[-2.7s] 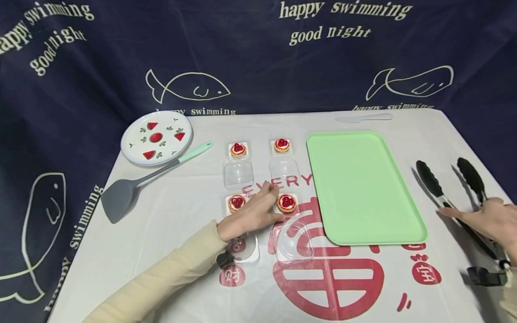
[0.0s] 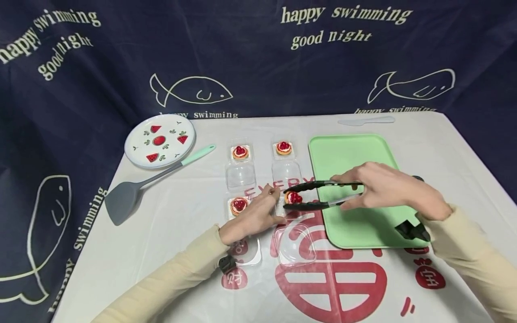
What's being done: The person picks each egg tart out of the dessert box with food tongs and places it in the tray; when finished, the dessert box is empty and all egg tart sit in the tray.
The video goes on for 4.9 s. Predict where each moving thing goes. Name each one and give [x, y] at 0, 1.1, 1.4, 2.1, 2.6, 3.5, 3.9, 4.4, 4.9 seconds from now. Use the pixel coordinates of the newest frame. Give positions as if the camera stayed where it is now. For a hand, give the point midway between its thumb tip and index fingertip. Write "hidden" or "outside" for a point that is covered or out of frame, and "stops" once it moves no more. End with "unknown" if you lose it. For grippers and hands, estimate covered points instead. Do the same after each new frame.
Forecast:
black and steel food tongs: [349, 194] [387, 158] [385, 157] [378, 159] [376, 157] [349, 165] [324, 176] [294, 190] [285, 188]
egg tart with red berry topping: [293, 198] [337, 153] stops
left hand: [287, 203] [287, 204] [287, 204] [287, 204] [284, 197] [237, 202] stops
right hand: [342, 195] [380, 159] [380, 159] [376, 160] [378, 156] [348, 163] [325, 176] [293, 193] [283, 193]

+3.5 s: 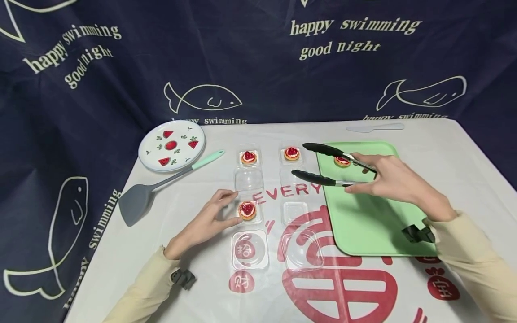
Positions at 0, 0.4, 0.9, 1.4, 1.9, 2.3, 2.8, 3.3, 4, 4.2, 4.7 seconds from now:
black and steel food tongs: [355, 172] [330, 183] [301, 196] [292, 194] [284, 195] [286, 195] [327, 181] [402, 173] [426, 168] stops
egg tart with red berry topping: [247, 211] [247, 211] [247, 211] [247, 211] [247, 211] [248, 210] [278, 186] [346, 165] [373, 157] stops
right hand: [354, 171] [331, 183] [299, 199] [290, 199] [285, 205] [286, 205] [323, 185] [397, 174] [420, 167] stops

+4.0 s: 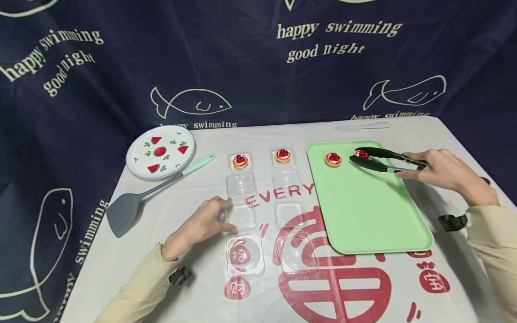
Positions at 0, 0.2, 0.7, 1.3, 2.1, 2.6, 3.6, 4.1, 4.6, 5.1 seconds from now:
black and steel food tongs: [412, 165] [408, 166] [410, 165] [405, 166] [361, 159] [333, 150] [320, 142] [319, 142] [330, 142] [381, 164]
egg tart with red berry topping: [283, 156] [283, 156] [283, 156] [283, 156] [283, 156] [283, 156] [283, 156] [283, 153] [289, 148] [329, 165]
left hand: [238, 216] [238, 215] [239, 215] [261, 156] [280, 152] stops
right hand: [406, 164] [403, 164] [405, 164] [401, 165] [360, 158] [333, 150] [316, 145] [316, 147] [326, 146] [374, 165]

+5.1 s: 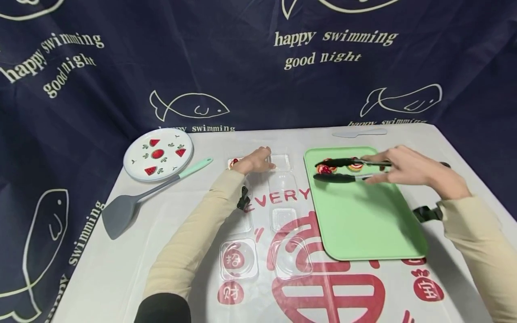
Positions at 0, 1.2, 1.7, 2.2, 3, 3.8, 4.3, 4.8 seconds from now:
black and steel food tongs: [376, 170] [389, 188] [390, 189] [390, 189] [368, 185] [290, 150] [275, 147] [267, 146]
egg tart with red berry topping: [325, 170] [336, 185] stops
left hand: [277, 158] [278, 161] [278, 156] [270, 146] [233, 159] stops
right hand: [369, 171] [383, 190] [384, 191] [386, 189] [363, 185] [288, 152] [274, 150] [266, 149]

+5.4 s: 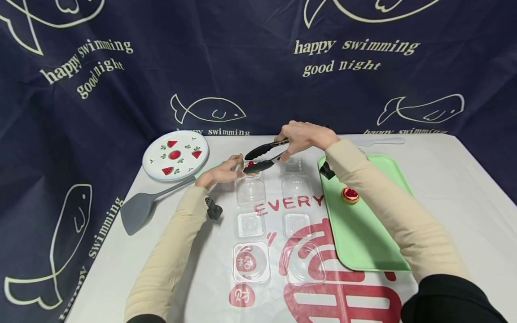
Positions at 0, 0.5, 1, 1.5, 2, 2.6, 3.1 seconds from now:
black and steel food tongs: [284, 149] [281, 152] [288, 154] [335, 160] [403, 179] [435, 198] [449, 201]
egg tart with red berry topping: [250, 166] [250, 167] [253, 162] [291, 162] [347, 173] [378, 192] [376, 194]
right hand: [282, 153] [280, 155] [286, 157] [333, 161] [400, 179] [433, 200] [448, 199]

